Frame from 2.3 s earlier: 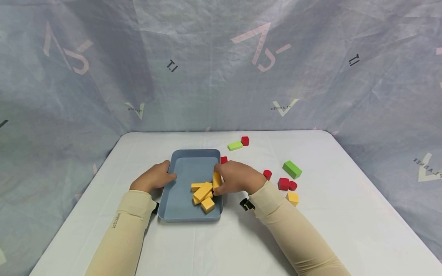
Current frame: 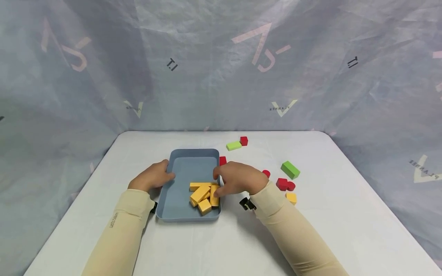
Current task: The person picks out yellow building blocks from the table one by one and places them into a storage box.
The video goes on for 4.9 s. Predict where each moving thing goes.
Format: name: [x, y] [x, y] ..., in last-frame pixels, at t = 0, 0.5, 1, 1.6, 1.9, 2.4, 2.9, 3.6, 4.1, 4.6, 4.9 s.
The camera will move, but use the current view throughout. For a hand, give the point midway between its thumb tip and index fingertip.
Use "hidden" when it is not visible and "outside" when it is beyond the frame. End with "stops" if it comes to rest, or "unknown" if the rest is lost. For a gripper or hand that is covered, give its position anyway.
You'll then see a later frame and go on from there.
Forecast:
right hand: [215, 189] [216, 189] [222, 189] [230, 189] [235, 191] [242, 195] [247, 201] [258, 206] [256, 208] stops

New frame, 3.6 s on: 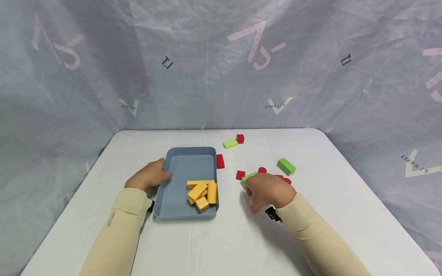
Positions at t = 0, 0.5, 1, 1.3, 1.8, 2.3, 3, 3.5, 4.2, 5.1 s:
yellow cube block: hidden hidden hidden [249, 202] [247, 198] [245, 194] [232, 187] [225, 187] [212, 193] [209, 199]
right hand: [255, 203] [253, 204] [253, 205] [252, 206] [248, 203] [245, 199] [230, 193] [222, 192] [212, 194] [208, 203]

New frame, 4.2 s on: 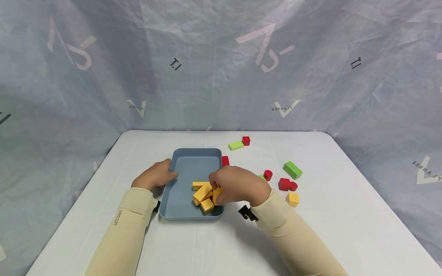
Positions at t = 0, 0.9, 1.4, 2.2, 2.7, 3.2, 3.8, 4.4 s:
yellow cube block: [218, 195] [215, 200] [213, 203] [212, 207] stops
flat yellow rectangular block: [202, 192] [202, 192] [202, 192] [202, 192] [201, 191] [197, 190] [184, 192] [184, 192]
right hand: [218, 196] [214, 205] [213, 209] [212, 212] stops

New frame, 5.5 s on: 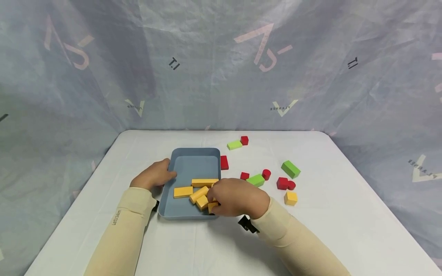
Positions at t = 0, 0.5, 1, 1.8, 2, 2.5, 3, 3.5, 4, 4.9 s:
right hand: [216, 210] [213, 209] [219, 207] [231, 202] [232, 202] [239, 198] [247, 193] [258, 191] [268, 193] [285, 196]

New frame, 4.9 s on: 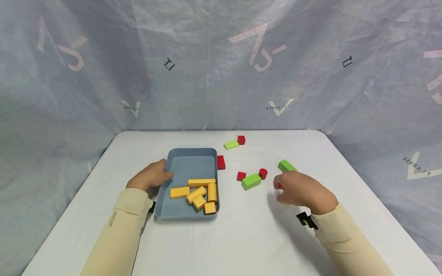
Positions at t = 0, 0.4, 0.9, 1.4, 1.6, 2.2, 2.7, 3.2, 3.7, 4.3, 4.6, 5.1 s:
yellow cube block: hidden hidden [285, 196] [283, 196] [283, 196] [282, 194] [271, 188] [249, 177] [240, 177] [232, 175] [229, 176] [225, 176]
right hand: [281, 195] [285, 195] [288, 197] [283, 197] [283, 198] [282, 197] [270, 191] [247, 182] [240, 180] [230, 179] [227, 179] [223, 180]

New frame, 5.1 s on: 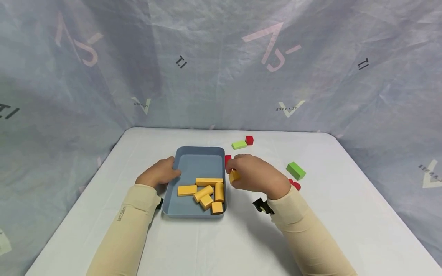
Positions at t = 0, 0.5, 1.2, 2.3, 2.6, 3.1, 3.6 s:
yellow cube block: [235, 176] [225, 181] [215, 187] [208, 195] stops
right hand: [232, 181] [222, 186] [214, 190] [207, 197] stops

